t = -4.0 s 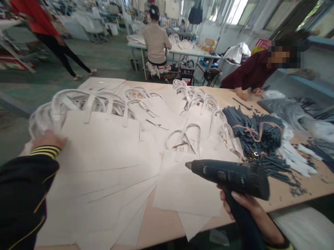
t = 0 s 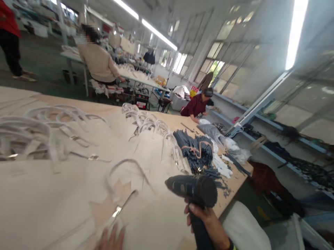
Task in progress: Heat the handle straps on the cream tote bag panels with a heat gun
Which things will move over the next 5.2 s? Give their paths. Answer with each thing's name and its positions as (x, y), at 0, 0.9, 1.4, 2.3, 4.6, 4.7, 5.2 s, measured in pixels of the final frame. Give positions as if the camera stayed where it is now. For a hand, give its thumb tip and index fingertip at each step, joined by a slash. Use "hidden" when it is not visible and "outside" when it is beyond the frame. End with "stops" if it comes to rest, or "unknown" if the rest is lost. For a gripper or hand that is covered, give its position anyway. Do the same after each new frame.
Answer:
dark heat gun: (194, 192) (186, 210) (173, 205) outside (231, 209) (232, 214) (171, 193)
cream tote bag panel: (144, 222) (37, 217) outside (26, 231) hidden hidden hidden
cream tote bag panel: hidden hidden hidden hidden (175, 199) (171, 211) (158, 237)
left hand: (125, 242)/(131, 220) (69, 242)/(68, 227) outside outside (145, 195)/(144, 195) (135, 215)/(135, 215) (133, 244)/(132, 241)
right hand: (192, 200)/(188, 199) (188, 225)/(182, 223) (166, 221)/(162, 221) outside (229, 224)/(217, 219) (228, 227)/(217, 221) (166, 205)/(164, 206)

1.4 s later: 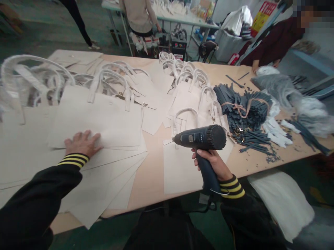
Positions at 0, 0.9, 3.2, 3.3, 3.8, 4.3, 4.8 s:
dark heat gun: (202, 142) (222, 179) (271, 162) (272, 166) (201, 133) (213, 138) (253, 145)
cream tote bag panel: (98, 122) (119, 135) hidden hidden hidden hidden hidden
cream tote bag panel: hidden hidden (205, 143) (200, 150) (188, 161) (191, 161) (197, 159)
left hand: (104, 144)/(101, 135) (137, 161)/(135, 155) (179, 137)/(179, 138) (173, 147)/(173, 148) (172, 161)/(171, 160) (172, 161)/(171, 160) (171, 156)/(171, 157)
right hand: (195, 150)/(192, 150) (218, 195)/(212, 195) (264, 171)/(248, 165) (261, 172)/(247, 166) (196, 140)/(194, 141) (208, 145)/(205, 148) (244, 147)/(241, 152)

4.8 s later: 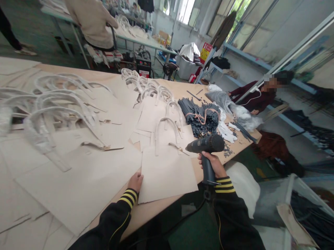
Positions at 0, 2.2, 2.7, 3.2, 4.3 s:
dark heat gun: (207, 148) (191, 134) (191, 125) (221, 164) (204, 192)
cream tote bag panel: (167, 172) (28, 172) hidden hidden hidden
cream tote bag panel: hidden (167, 142) hidden hidden (178, 166)
right hand: (202, 151)/(201, 156) (187, 139)/(183, 141) (184, 130)/(182, 130) (218, 170)/(212, 169) (198, 206)/(194, 211)

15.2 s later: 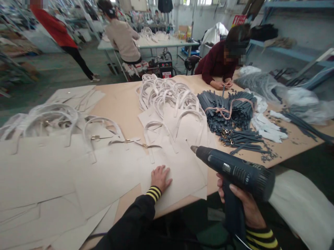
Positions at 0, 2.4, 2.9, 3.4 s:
dark heat gun: (235, 175) outside (205, 207) (161, 141)
cream tote bag panel: (171, 174) (167, 178) (120, 176) (59, 174)
left hand: (169, 179)/(168, 169) (142, 176)/(143, 173) unknown
right hand: (229, 184)/(221, 176) outside (193, 223)/(190, 208) (154, 147)/(158, 149)

